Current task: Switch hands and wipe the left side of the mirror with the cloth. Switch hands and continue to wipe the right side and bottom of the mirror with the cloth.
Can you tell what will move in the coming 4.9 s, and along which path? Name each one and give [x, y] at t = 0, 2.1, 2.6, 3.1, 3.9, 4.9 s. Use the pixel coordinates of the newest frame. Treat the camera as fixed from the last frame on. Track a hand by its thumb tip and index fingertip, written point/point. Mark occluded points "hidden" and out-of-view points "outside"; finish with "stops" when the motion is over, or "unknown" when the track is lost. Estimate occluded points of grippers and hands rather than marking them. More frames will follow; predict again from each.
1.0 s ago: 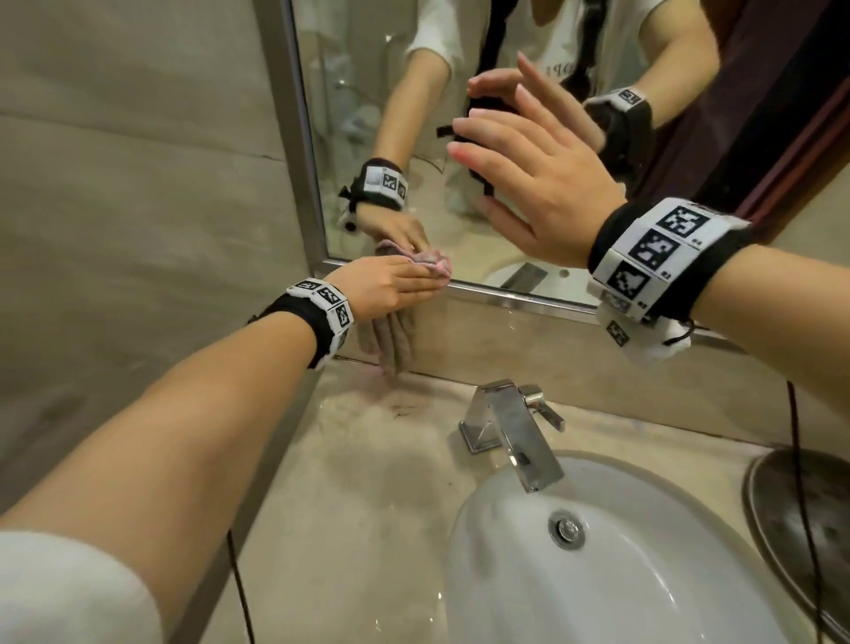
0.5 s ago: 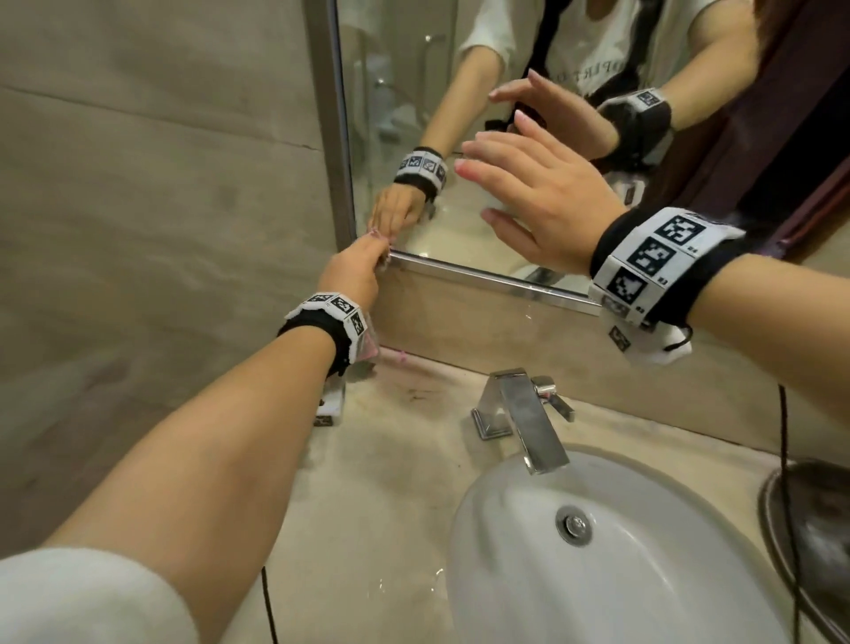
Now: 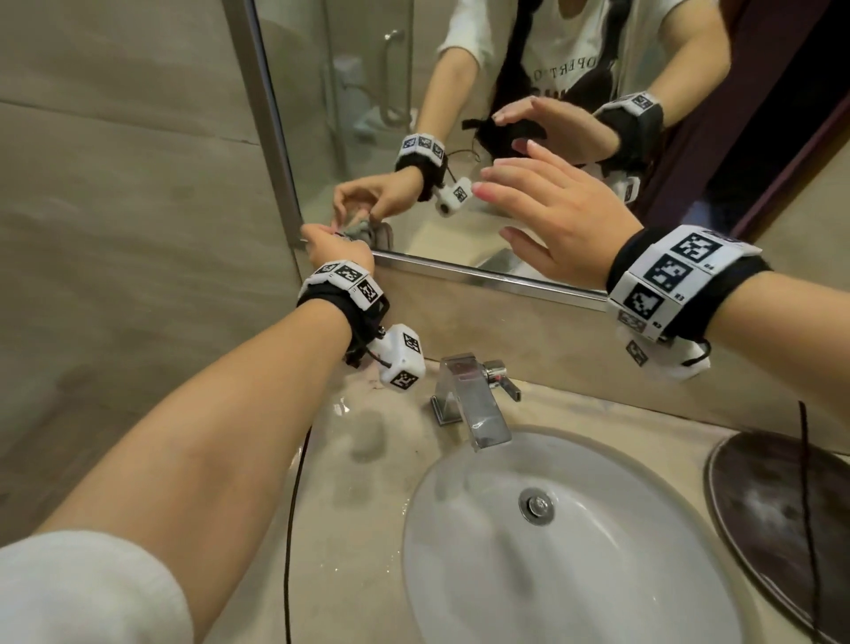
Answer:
pink and grey striped cloth: [356, 239] outside outside hidden outside outside
left hand: [339, 242]/[328, 231] outside outside outside outside outside
right hand: [500, 224]/[477, 185] outside outside unknown

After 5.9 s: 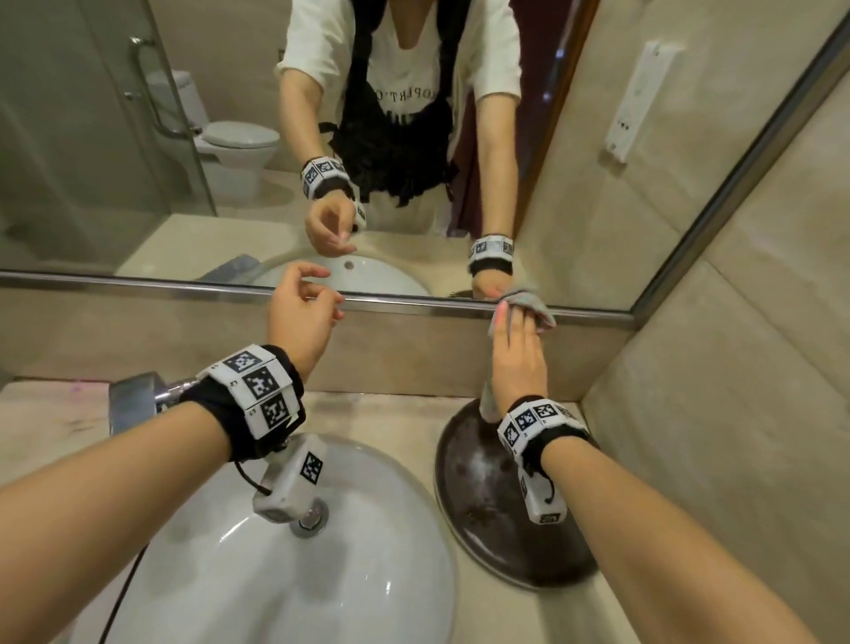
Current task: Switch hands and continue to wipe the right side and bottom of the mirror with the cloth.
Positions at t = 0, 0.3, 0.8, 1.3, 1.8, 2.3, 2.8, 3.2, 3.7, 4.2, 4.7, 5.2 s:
pink and grey striped cloth: [515, 327] [515, 317] [586, 315] [513, 324] [291, 315] [11, 280] outside outside hidden outside outside [462, 366]
left hand: [321, 295]/[327, 274] [374, 302]/[378, 281] [426, 321]/[436, 302] [362, 301]/[372, 281] [72, 273]/[69, 249] outside outside outside outside unknown
right hand: [505, 351]/[505, 309] [505, 347]/[491, 318] [572, 337]/[563, 321] [511, 345]/[504, 318] [306, 376]/[279, 317] [5, 317]/[35, 319] outside unknown

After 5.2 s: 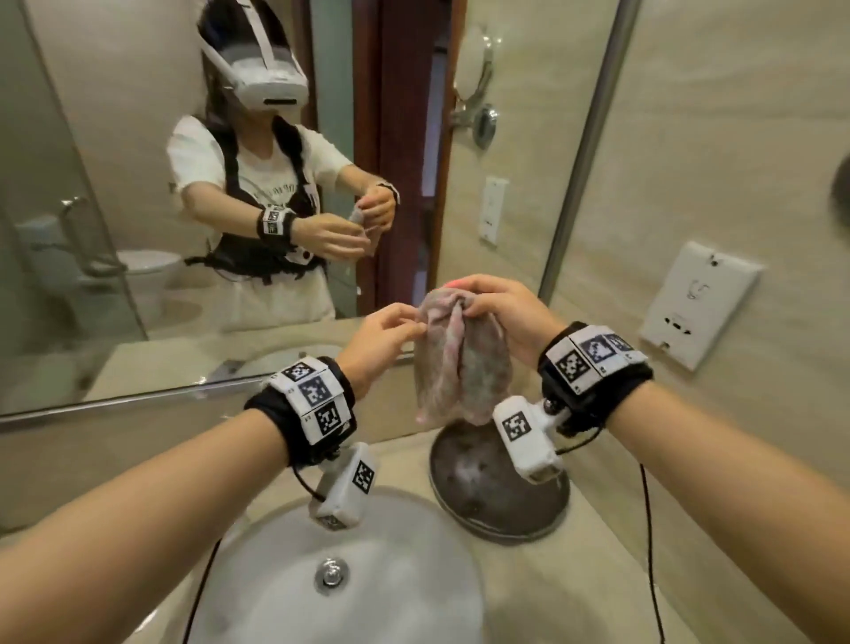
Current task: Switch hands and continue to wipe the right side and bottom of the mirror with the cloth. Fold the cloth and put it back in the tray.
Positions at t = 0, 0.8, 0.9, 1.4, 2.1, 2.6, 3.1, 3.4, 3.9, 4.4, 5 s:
pink and grey striped cloth: [460, 359] [565, 468] [565, 465] [582, 507] [579, 626] [593, 632] [567, 612] [557, 593] [518, 593] [528, 596] [526, 515]
left hand: [420, 326]/[425, 319] [543, 425]/[546, 395] [546, 447]/[542, 428] [529, 484]/[526, 473] [523, 571]/[525, 566] [589, 591]/[589, 577] outside [587, 637]/[581, 630] [476, 626]/[482, 622] [508, 576]/[494, 571] [502, 523]/[499, 521]
right hand: [463, 318]/[437, 295] [568, 414]/[574, 420] [581, 402]/[587, 405] [627, 480]/[642, 473] [652, 631]/[652, 628] [662, 624]/[660, 619] [655, 630]/[654, 631] [613, 576]/[620, 571] [510, 532]/[518, 531] [563, 586]/[579, 584] [548, 492]/[552, 487]

